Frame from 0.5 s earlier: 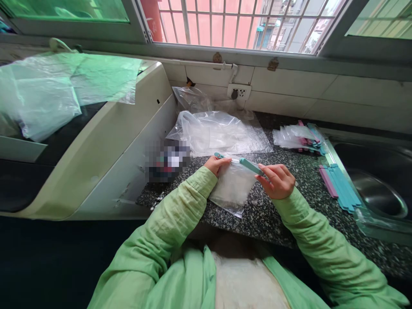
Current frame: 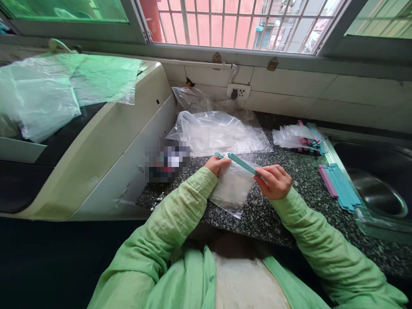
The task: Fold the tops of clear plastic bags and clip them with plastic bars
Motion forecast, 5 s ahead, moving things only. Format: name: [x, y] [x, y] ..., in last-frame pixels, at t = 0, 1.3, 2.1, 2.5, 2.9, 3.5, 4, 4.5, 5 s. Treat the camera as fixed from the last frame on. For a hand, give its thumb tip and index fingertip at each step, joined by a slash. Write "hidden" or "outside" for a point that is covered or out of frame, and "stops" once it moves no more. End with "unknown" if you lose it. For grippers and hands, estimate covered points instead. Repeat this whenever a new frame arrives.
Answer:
teal plastic sealing clip: [243, 164] [239, 164] [238, 164] [237, 163] [238, 164] [240, 172] [239, 173] [239, 169] [239, 169]
clear plastic bag: [232, 187] [231, 188] [231, 189] [231, 189] [231, 189] [228, 194] [228, 197] [231, 197] [233, 197]
right hand: [255, 175]/[255, 170] [252, 175]/[251, 171] [251, 176]/[250, 172] [250, 175]/[250, 171] [249, 176]/[249, 172] [247, 173]/[249, 166] [240, 178]/[242, 181] [242, 177]/[243, 178] [243, 175]/[243, 176]

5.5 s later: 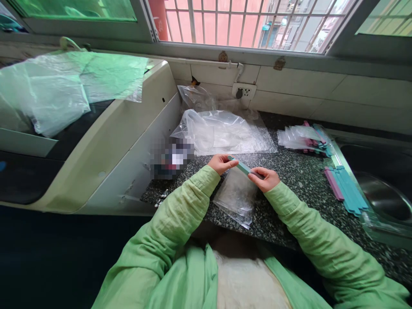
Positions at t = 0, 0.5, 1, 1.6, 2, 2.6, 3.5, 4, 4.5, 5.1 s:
teal plastic sealing clip: [244, 168] [244, 167] [246, 166] [250, 160] [251, 161] [255, 156] [260, 150] [263, 148] [262, 149] [269, 145]
clear plastic bag: [237, 196] [238, 196] [241, 193] [244, 185] [244, 185] [247, 180] [251, 173] [253, 172] [253, 172] [257, 170]
left hand: [241, 162]/[235, 165] [241, 161]/[235, 165] [244, 161]/[237, 164] [246, 170]/[241, 172] [246, 170]/[241, 172] [247, 170]/[240, 174] [247, 171]/[240, 175] [247, 168]/[240, 175] [247, 173]/[235, 176] [246, 170]/[236, 179]
right hand: [248, 174]/[247, 175] [249, 174]/[248, 175] [251, 171]/[250, 172] [257, 166]/[255, 168] [258, 166]/[257, 167] [261, 162]/[260, 164] [267, 159]/[265, 160] [271, 156]/[268, 158] [269, 158]/[268, 159] [275, 154]/[273, 155]

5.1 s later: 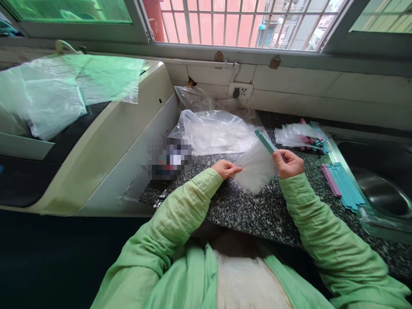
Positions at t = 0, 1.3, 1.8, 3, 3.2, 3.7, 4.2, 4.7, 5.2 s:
teal plastic sealing clip: [266, 143] [260, 148] [249, 158] [245, 166] [245, 165] [239, 153] [240, 153] [233, 146] [232, 147]
clear plastic bag: [255, 168] [252, 171] [245, 181] [244, 190] [244, 189] [244, 173] [244, 173] [240, 165] [240, 165]
left hand: [244, 169]/[234, 178] [243, 169]/[238, 176] [244, 167]/[239, 173] [244, 165]/[239, 166] [241, 162]/[236, 164] [231, 150]/[227, 153] [232, 151]/[228, 153] [224, 145]/[222, 148] [225, 146]/[222, 149]
right hand: [272, 152]/[271, 153] [268, 156]/[267, 157] [258, 164]/[256, 164] [250, 170]/[250, 170] [250, 170]/[251, 169] [252, 167]/[253, 171] stops

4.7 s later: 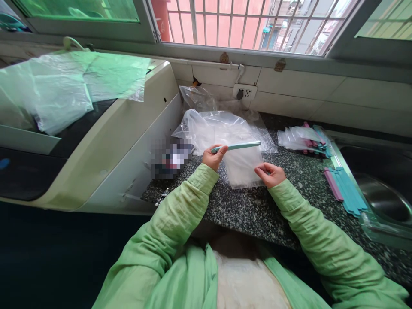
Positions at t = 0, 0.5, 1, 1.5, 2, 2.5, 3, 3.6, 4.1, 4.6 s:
teal plastic sealing clip: [237, 147] [236, 147] [232, 142] [231, 142] [230, 140] [243, 154] [246, 162] [293, 129] [315, 128] hidden
clear plastic bag: [243, 167] [243, 166] [240, 159] [239, 160] [238, 156] [243, 163] [246, 167] [280, 148] [297, 135] hidden
left hand: [228, 146]/[225, 149] [229, 147]/[225, 149] [225, 143]/[221, 145] [224, 143]/[220, 145] [221, 142]/[220, 144] [236, 152]/[232, 152] [243, 164]/[240, 161] [275, 150]/[272, 152] [291, 143]/[288, 143] [276, 148]/[273, 147]
right hand: [255, 168]/[255, 172] [255, 167]/[255, 171] [257, 166]/[256, 169] [257, 166]/[256, 169] [256, 168]/[255, 170] [267, 160]/[266, 156] [261, 164]/[261, 160] [302, 145]/[304, 144] [316, 139]/[321, 140] unknown

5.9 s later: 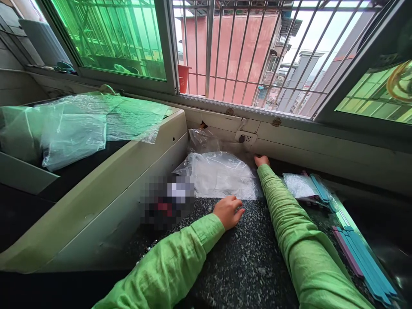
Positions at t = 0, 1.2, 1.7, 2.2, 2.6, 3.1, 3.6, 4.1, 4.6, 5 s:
small clear plastic bag: [249, 161] [259, 159] [268, 189] [252, 220] stops
left hand: [245, 207]/[243, 205] [256, 155]/[255, 155] [265, 190]/[261, 182] [248, 225]/[251, 218] [243, 226]/[247, 220] [242, 225]/[247, 220] [242, 222]/[245, 215] [240, 216]/[241, 208] [238, 213]/[241, 214] [237, 215]/[241, 211]
right hand: [253, 156]/[255, 159] [264, 154]/[261, 152] [275, 185]/[270, 180] [262, 223]/[257, 215] [260, 224]/[257, 218] [264, 223]/[261, 220] [264, 223]/[263, 223] [267, 222]/[264, 221] [267, 222]/[266, 221] [270, 221]/[268, 221]

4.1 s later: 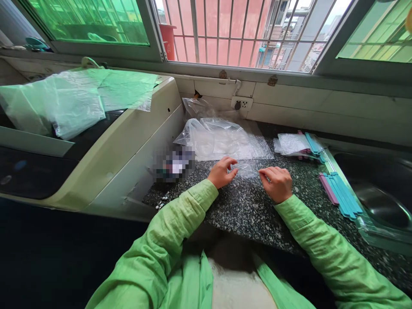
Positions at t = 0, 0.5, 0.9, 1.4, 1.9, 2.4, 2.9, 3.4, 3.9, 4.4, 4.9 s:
left hand: [236, 170]/[237, 164] [235, 168]/[238, 169] [234, 170]/[237, 167] [236, 172]/[239, 168] [237, 171]/[238, 171] [238, 170]/[238, 174] [234, 166]/[234, 168] [235, 166]/[235, 167] [246, 171]/[242, 168] [246, 174]/[243, 169] [243, 172]/[243, 173]
right hand: [260, 172]/[258, 173] [260, 172]/[259, 172] [263, 171]/[261, 171] [263, 170]/[263, 171] [262, 171]/[261, 173] [265, 168]/[265, 170] [260, 173]/[258, 172] [259, 172]/[259, 174] [251, 173]/[252, 175] stops

